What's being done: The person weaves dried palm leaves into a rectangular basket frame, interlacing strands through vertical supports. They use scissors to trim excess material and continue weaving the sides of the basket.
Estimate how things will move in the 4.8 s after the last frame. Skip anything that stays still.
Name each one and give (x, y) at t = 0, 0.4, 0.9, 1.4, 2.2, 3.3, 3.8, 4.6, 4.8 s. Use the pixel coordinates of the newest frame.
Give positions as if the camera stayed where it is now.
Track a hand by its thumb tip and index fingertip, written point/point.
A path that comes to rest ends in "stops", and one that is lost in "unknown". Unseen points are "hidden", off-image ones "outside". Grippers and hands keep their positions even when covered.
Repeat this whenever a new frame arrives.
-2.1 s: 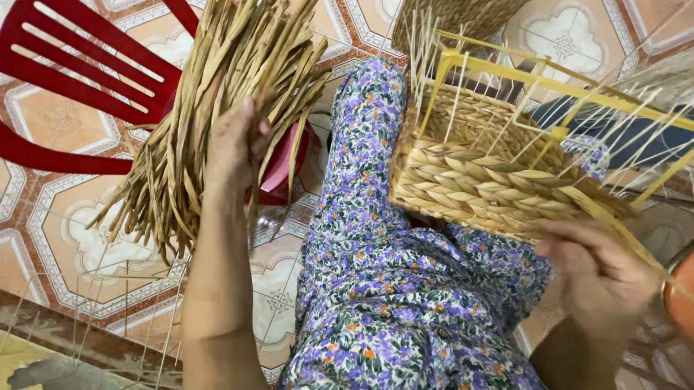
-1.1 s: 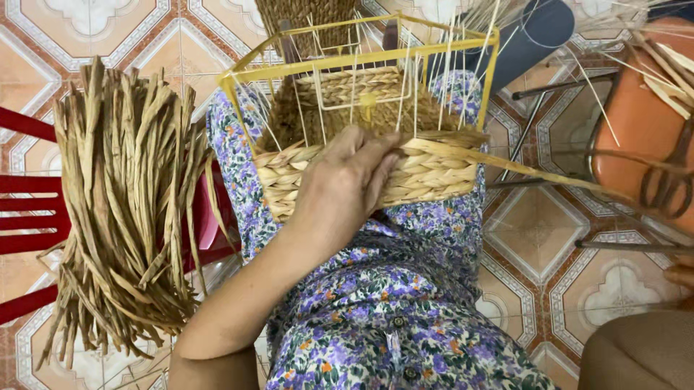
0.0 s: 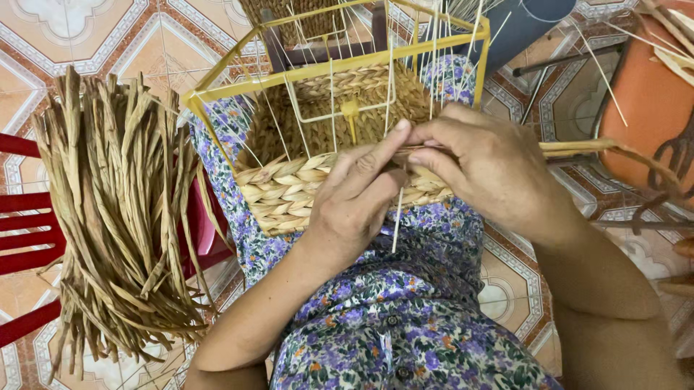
long dried palm strand: (564, 147) (557, 141) (541, 149) (512, 177) (499, 176) (507, 152) (517, 173) (511, 198) (508, 198)
short dried palm strand: hidden hidden hidden hidden (538, 129) hidden (507, 142) (471, 45) (491, 45)
left hand: (403, 180)/(398, 179) (405, 143)/(396, 135) (421, 145)/(412, 144) (426, 132)/(423, 130) (427, 166)/(437, 113) (452, 135)/(457, 132) (435, 137)/(438, 98) (465, 132)/(455, 125) (463, 133)/(462, 128)
right hand: (412, 161)/(417, 138) (435, 180)/(457, 160) (455, 164)/(455, 150) (459, 165)/(460, 145) (462, 176)/(468, 155) (479, 153)/(484, 136) (509, 171)/(518, 158) (503, 106)/(500, 79) (471, 99)/(468, 76)

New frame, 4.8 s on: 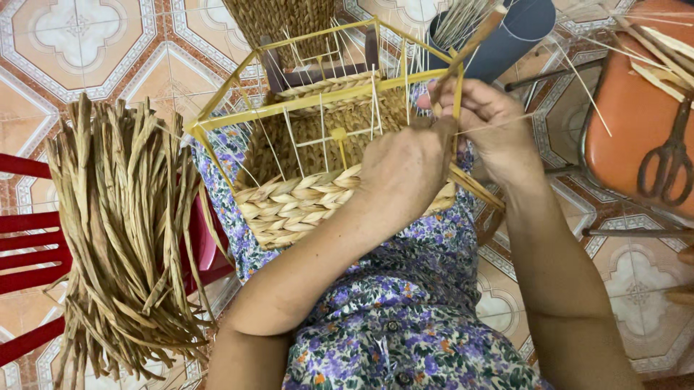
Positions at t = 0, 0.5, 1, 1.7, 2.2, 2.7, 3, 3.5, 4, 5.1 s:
rectangular woven basket with yellow frame: (334, 141) (327, 134) (330, 136) (295, 137) (341, 129) (342, 103) (344, 113) (307, 122) (308, 119) (331, 108)
long dried palm strand: (490, 198) (484, 196) (492, 192) (431, 133) (340, 44) (376, 116) (380, 177) (318, 146) (358, 149) hidden
short dried palm strand: (466, 52) (481, 130) (522, 117) (438, 159) (337, 210) (276, 195) (276, 208) (276, 208) (276, 208) (272, 97)
left hand: (443, 137)/(442, 133) (430, 128)/(431, 118) (432, 145)/(452, 110) (448, 94)/(452, 69) (210, 117)/(189, 106) (232, 150)/(215, 124) (233, 164)/(222, 152) (229, 164)/(228, 156) (236, 140)/(239, 130) (239, 144)/(241, 145)
right hand: (451, 105)/(447, 82) (500, 124)/(505, 108) (512, 176)/(495, 153) (479, 100)/(477, 91) (534, 71)/(512, 62) (461, 111)/(479, 82) (396, 140)/(394, 134) (245, 140)/(234, 137) (261, 169)/(251, 146) (279, 134)/(270, 123)

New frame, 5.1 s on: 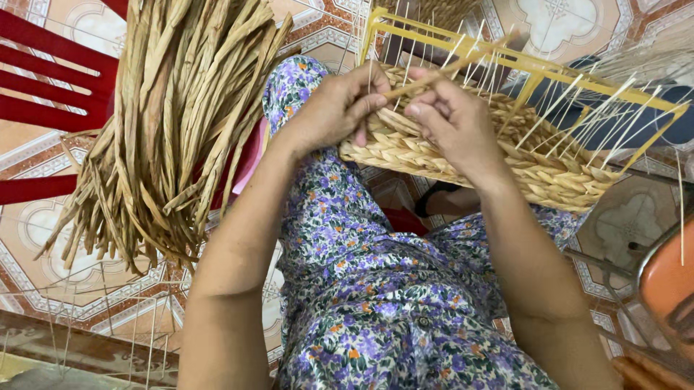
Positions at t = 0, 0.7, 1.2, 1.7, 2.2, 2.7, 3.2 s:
rectangular woven basket with yellow frame: (504, 119) (509, 118) (483, 125) (477, 122) (484, 124) (484, 124) (504, 133)
long dried palm strand: hidden (454, 178) (458, 202) (458, 202) (458, 202) (458, 202) (471, 207)
short dried palm strand: (445, 70) (432, 121) (446, 123) stops
long pale dried palm strand: hidden hidden hidden (201, 107) (285, 77) (554, 197) hidden
left hand: (389, 98)/(386, 99) (398, 90)/(396, 95) (209, 95)/(201, 90) (195, 110)/(189, 110) (277, 109)/(283, 90) (434, 183)/(437, 165) (390, 101)/(383, 88)
right hand: (421, 109)/(416, 92) (434, 129)/(458, 132) (631, 159)/(622, 149) (617, 177)/(590, 176) (638, 180)/(620, 188) (689, 263)/(681, 253) unknown

